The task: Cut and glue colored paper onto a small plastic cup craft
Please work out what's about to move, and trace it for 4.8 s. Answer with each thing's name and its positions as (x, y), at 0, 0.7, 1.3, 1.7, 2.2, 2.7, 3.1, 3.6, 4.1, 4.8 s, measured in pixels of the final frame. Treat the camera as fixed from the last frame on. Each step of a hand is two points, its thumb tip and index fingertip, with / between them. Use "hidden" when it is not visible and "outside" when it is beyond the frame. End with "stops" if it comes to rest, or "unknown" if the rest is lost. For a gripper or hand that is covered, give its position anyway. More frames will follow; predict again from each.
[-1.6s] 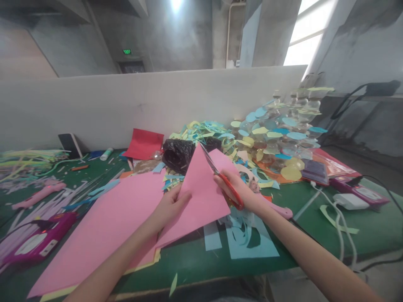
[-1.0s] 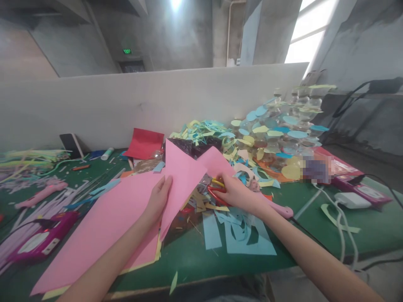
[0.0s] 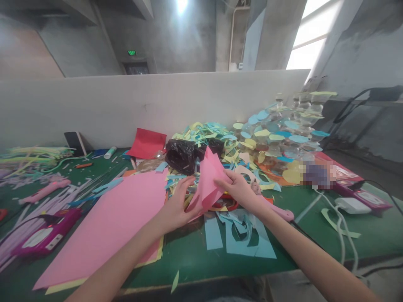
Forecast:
creased pink paper square: (207, 183) (196, 170) (187, 164) (198, 170) (198, 169) (192, 172) (195, 174) (196, 183) (196, 170) (202, 166)
left hand: (200, 208)/(196, 180) (174, 179)/(176, 177) (169, 176)/(170, 175) (174, 180)/(177, 177) (174, 179)/(173, 179) (180, 178)/(181, 179) (178, 178)/(177, 176) (176, 178)/(176, 178) unknown
right hand: (214, 178)/(222, 185) (220, 174)/(234, 185) (233, 169)/(227, 152) (227, 175)/(223, 157) (229, 173)/(219, 173) (226, 172)/(221, 176) (227, 175)/(220, 177) (224, 180)/(216, 183) (225, 169)/(222, 179) (229, 164)/(229, 173)

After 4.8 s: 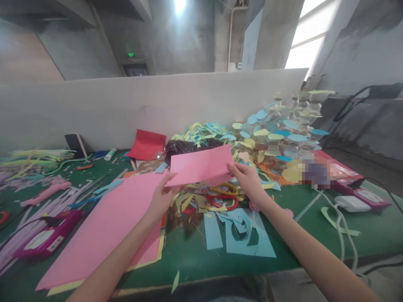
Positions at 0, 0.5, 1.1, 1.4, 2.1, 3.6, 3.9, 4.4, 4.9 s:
creased pink paper square: (201, 166) (200, 167) (198, 175) (199, 178) (201, 182) (200, 184) (192, 168) (216, 161) (216, 158)
left hand: (180, 181)/(180, 177) (177, 181)/(178, 186) (175, 176)/(171, 170) (178, 179)/(177, 181) (175, 178)/(174, 186) (172, 178)/(173, 184) (164, 173)/(165, 184) (186, 165)/(190, 172) (184, 164)/(187, 172)
right hand: (229, 164)/(228, 173) (228, 164)/(224, 168) (223, 173)/(219, 171) (222, 170)/(224, 157) (226, 167)/(230, 178) (225, 168)/(235, 180) (223, 171)/(221, 177) (186, 192)/(196, 203) (199, 181)/(208, 193)

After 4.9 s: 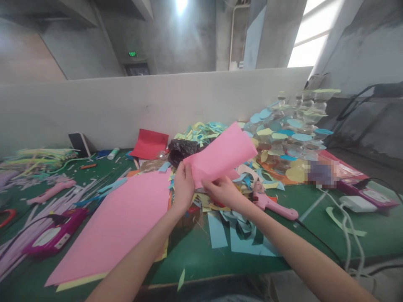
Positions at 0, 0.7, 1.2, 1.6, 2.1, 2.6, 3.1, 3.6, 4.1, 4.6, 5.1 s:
creased pink paper square: (220, 157) (200, 160) (214, 162) (218, 164) (198, 164) (198, 159) (209, 169) stops
left hand: (188, 163)/(191, 171) (174, 163)/(178, 166) (184, 165)/(186, 174) (191, 167)/(193, 175) (177, 164)/(180, 166) (171, 161)/(175, 163) (181, 164)/(184, 168) (181, 164)/(184, 169) (182, 164)/(183, 171) stops
right hand: (204, 180)/(213, 192) (240, 154)/(241, 162) (203, 191)/(191, 175) (208, 186)/(192, 180) (233, 166)/(220, 162) (235, 153)/(227, 160) (235, 154)/(232, 162) (236, 153)/(234, 164) (235, 154)/(236, 167) (236, 154)/(239, 168) (238, 154)/(241, 167)

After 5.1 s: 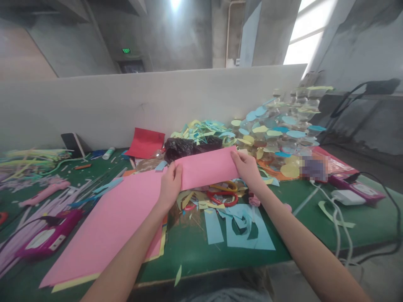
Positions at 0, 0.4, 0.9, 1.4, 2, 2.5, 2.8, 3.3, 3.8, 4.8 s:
creased pink paper square: (206, 168) (209, 171) (204, 183) (199, 173) (209, 172) (207, 170) (208, 173) (205, 187) (200, 201) (181, 170)
left hand: (180, 165)/(180, 172) (201, 166)/(200, 154) (221, 152)/(220, 159) (203, 139)/(203, 147) (206, 139)/(207, 146) (203, 138)/(204, 146) (207, 140)/(206, 148) (212, 147)/(213, 138) (224, 162)/(225, 168) (176, 130)/(176, 134)
right hand: (232, 152)/(236, 164) (227, 156)/(235, 167) (225, 156)/(230, 168) (222, 157)/(222, 166) (216, 162)/(220, 176) (221, 157)/(228, 172) (227, 153)/(228, 168) (223, 156)/(229, 171) (214, 166)/(221, 177) (206, 173)/(217, 189)

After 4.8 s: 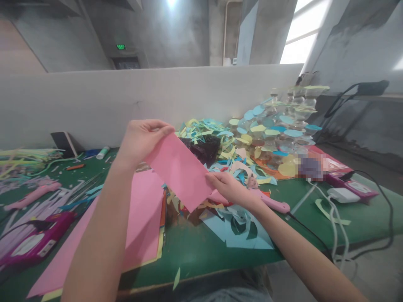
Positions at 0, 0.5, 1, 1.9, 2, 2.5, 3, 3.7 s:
creased pink paper square: (178, 170) (175, 163) (183, 164) (191, 171) (194, 176) (200, 173) (204, 173) (197, 172)
left hand: (173, 128)/(173, 133) (161, 125)/(162, 130) (168, 134)/(166, 128) (178, 157)/(179, 156) (184, 163)/(183, 162) (189, 167)/(183, 159) (200, 176)/(199, 161) (181, 167)/(184, 165)
right hand: (205, 173)/(215, 189) (207, 169)/(212, 189) (215, 161)/(217, 171) (208, 168)/(205, 177) (208, 169)/(206, 178) (205, 174)/(214, 183) (207, 171)/(211, 182) (216, 164)/(216, 171)

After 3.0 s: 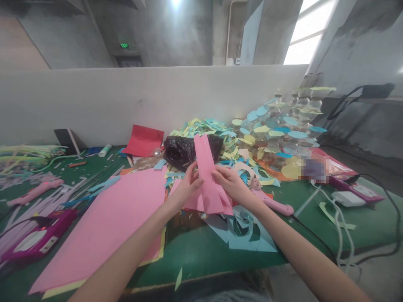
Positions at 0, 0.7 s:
left hand: (204, 176)/(202, 161) (185, 166)/(187, 164)
right hand: (211, 171)/(214, 182) (220, 164)/(219, 171)

